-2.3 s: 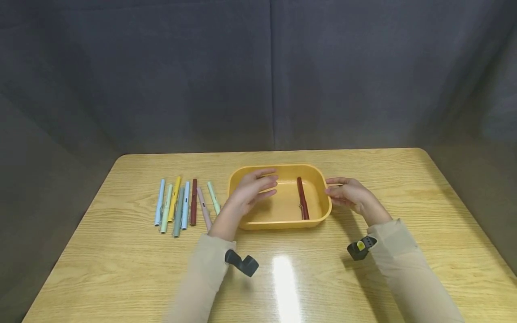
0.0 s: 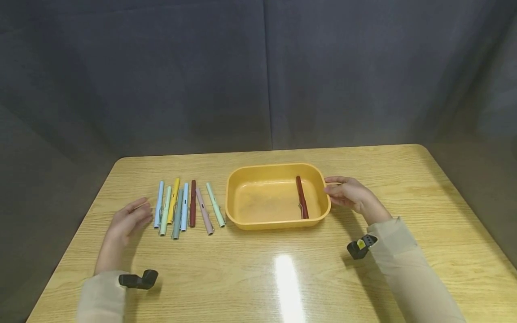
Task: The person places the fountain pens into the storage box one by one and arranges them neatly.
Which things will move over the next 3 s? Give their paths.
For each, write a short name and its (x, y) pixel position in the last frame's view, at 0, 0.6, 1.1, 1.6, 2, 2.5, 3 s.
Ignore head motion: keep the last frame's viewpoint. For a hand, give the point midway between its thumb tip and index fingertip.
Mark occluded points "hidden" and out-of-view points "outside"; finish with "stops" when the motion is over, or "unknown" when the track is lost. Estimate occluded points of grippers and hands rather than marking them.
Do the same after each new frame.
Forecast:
light blue fountain pen: (159, 205) (159, 205) (159, 204) (159, 204) (155, 200) (163, 185) (174, 180)
left hand: (156, 201) (163, 203) (165, 204) (165, 204) (163, 198) (170, 185) (180, 180)

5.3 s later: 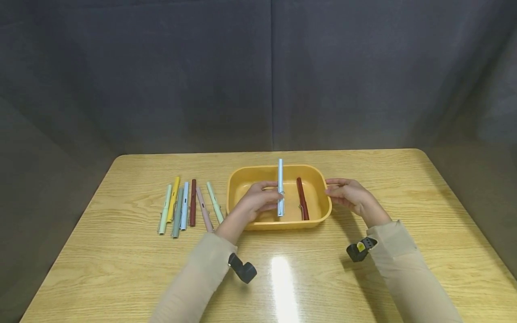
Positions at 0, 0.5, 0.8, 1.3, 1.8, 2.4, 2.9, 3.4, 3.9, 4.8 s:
light blue fountain pen: (280, 188) (286, 192) (288, 193) (293, 195) (295, 197) stops
left hand: (281, 188) (286, 192) (288, 193) (293, 197) (294, 199) (295, 200) (295, 200) (294, 201) (294, 200) (289, 195)

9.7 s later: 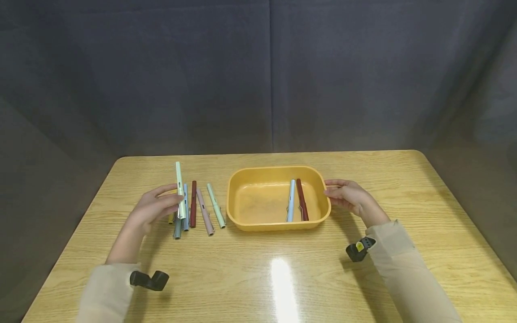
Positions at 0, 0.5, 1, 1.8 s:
pale green fountain pen: (180, 190) (203, 187) (232, 183) (268, 189)
left hand: (187, 190) (208, 186) (234, 181) (269, 188)

